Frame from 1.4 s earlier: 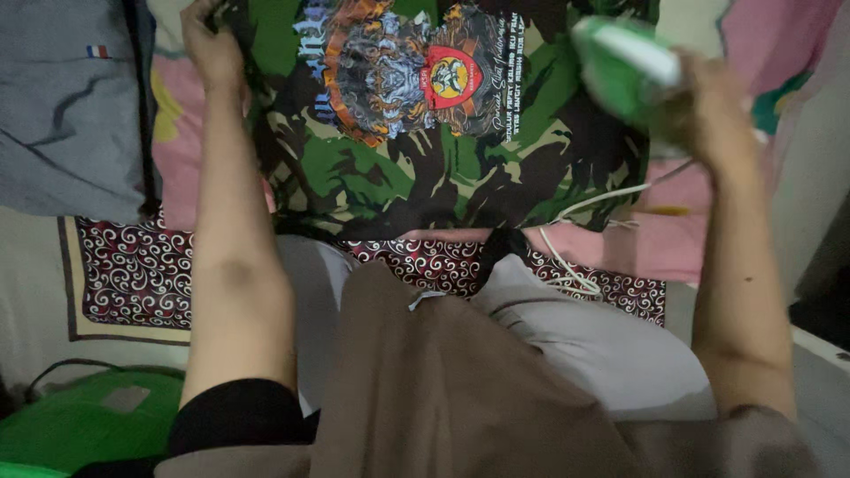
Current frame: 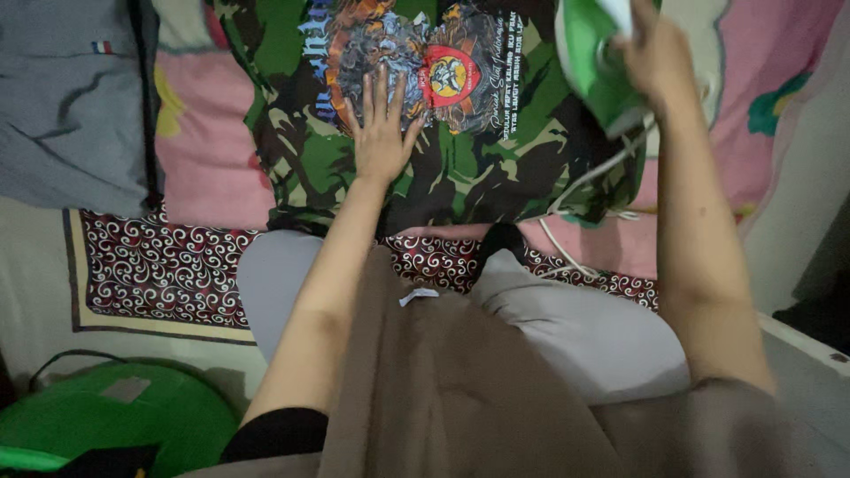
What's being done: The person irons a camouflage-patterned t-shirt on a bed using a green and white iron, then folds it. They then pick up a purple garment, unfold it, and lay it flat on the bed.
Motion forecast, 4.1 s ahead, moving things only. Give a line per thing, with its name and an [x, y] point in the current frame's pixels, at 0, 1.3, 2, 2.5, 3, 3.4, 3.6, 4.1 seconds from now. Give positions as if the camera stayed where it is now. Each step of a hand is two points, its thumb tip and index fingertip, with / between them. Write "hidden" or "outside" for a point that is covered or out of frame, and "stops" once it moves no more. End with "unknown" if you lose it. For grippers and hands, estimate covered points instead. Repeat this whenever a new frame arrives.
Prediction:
green and white iron: [600, 60] hidden hidden hidden hidden [625, 67] [597, 76] [581, 18]
left hand: [422, 122]/[400, 76] [469, 147]/[468, 111] [245, 26]/[238, 38] [227, 38]/[226, 44] [284, 55]/[259, 22] [366, 69]/[336, 25] [451, 118]/[436, 69] [462, 131]/[449, 84]

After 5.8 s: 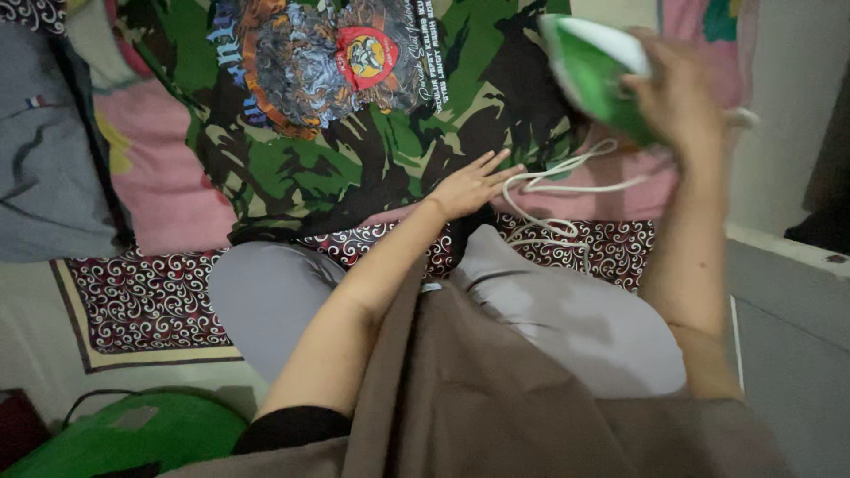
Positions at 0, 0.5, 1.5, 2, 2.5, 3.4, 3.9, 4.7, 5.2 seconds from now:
green and white iron: [604, 77] [567, 81] [687, 11] [652, 0] [652, 0] outside [491, 31] outside outside
left hand: [489, 191]/[517, 178] [464, 208]/[490, 185] [340, 164]/[346, 147] [260, 141]/[207, 120] [221, 184]/[198, 130] [296, 103]/[289, 76] [336, 14]/outside [208, 19]/[172, 1] unknown
right hand: [631, 82]/[640, 33] [590, 78]/[606, 36] [655, 56]/[718, 40] [527, 65]/[557, 32] [553, 82]/[572, 45] [661, 20]/outside [527, 17]/outside outside outside

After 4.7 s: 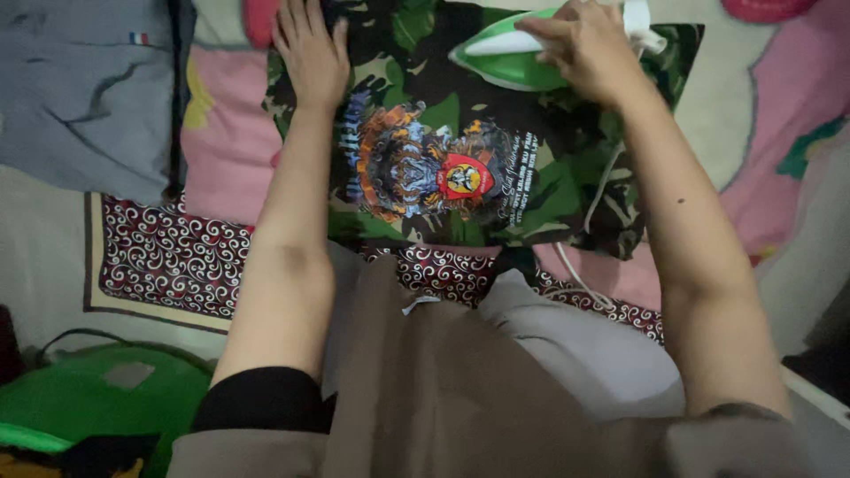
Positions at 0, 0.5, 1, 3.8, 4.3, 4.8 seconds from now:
green and white iron: [534, 50] [493, 42] [446, 26] [399, 8] [685, 88] [772, 180]
right hand: [542, 54]/[530, 20] [504, 47]/[485, 16] [456, 33]/[436, 2] outside [713, 93]/[723, 49] [786, 197]/[815, 162]

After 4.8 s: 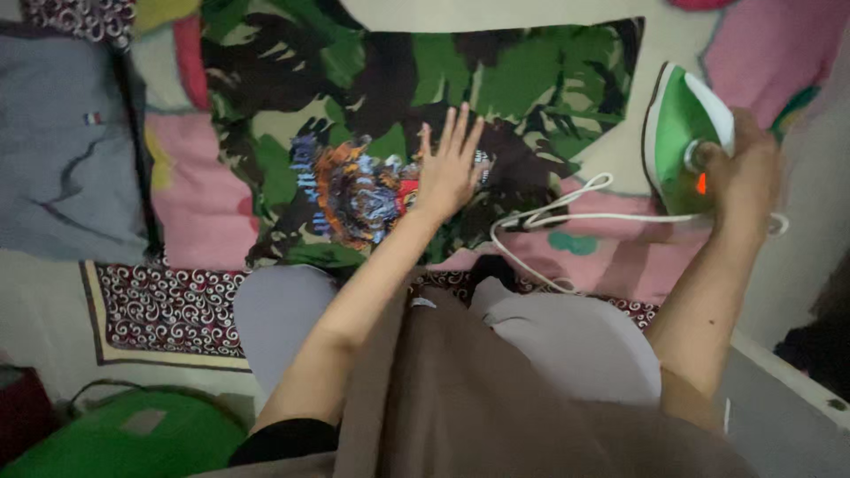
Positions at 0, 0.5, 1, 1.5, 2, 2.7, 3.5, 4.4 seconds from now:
green and white iron: [688, 139] [759, 145] [730, 149] stops
camouflage t-shirt: [412, 139] [412, 139] [412, 139] [412, 139] [412, 139] [464, 221] [469, 228] [478, 208]
left hand: [481, 165]/[479, 118] [526, 210]/[537, 168] [519, 257]/[528, 222] [465, 293]/[465, 261] [361, 274]/[319, 251] [330, 286]/[300, 290] [318, 279]/[295, 254] [333, 244]/[340, 237]
right hand: [707, 153]/[725, 116] [733, 189]/[801, 169] [711, 191]/[778, 184] [599, 241]/[599, 238] [588, 234]/[616, 227] [626, 323]/[619, 296] [604, 287]/[596, 264] [595, 227]/[601, 218]

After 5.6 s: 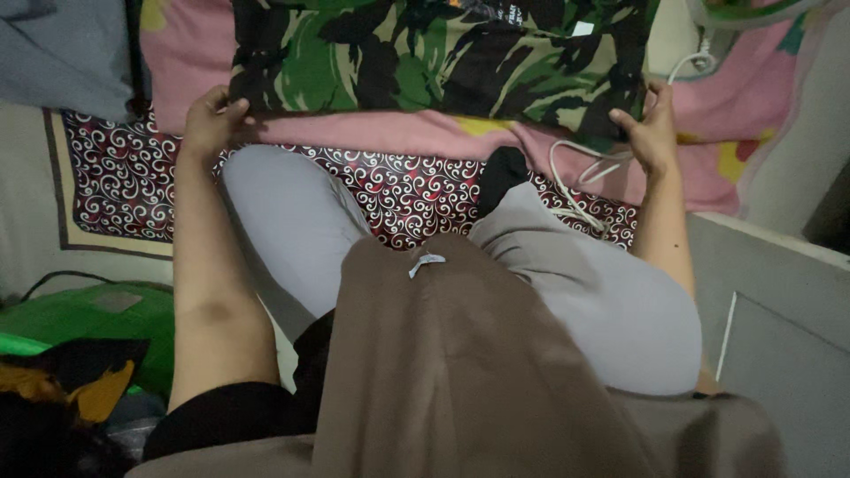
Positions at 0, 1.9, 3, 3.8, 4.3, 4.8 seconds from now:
camouflage t-shirt: [441, 56] [465, 2] [461, 4] [461, 4] [471, 5] [452, 31]
left hand: [244, 104]/[244, 103] [284, 88]/[288, 84] outside outside unknown

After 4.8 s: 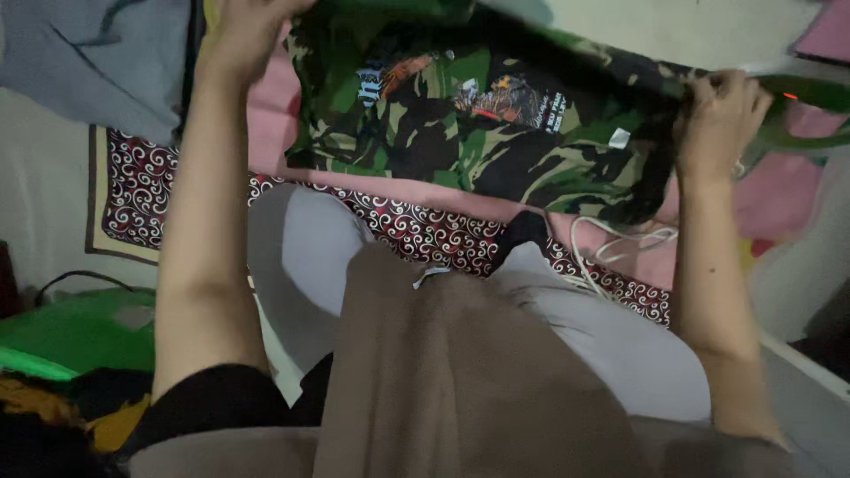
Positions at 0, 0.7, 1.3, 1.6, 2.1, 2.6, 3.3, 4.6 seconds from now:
camouflage t-shirt: [485, 113] [492, 127] [494, 128] [505, 125] [494, 131] [488, 128] [488, 128] [543, 137]
left hand: outside [313, 178]/[318, 171] [308, 44]/[290, 26] [331, 81]/[353, 87] [328, 99]/[326, 84] [425, 122]/[387, 58] [375, 125]/[325, 93] [534, 222]/[537, 164]
right hand: [701, 118]/[697, 103] [673, 178]/[674, 166] [452, 159]/[444, 141] [412, 176]/[391, 151] [426, 146]/[420, 116] [482, 114]/[512, 70] [532, 110]/[578, 70] [531, 129]/[557, 100]

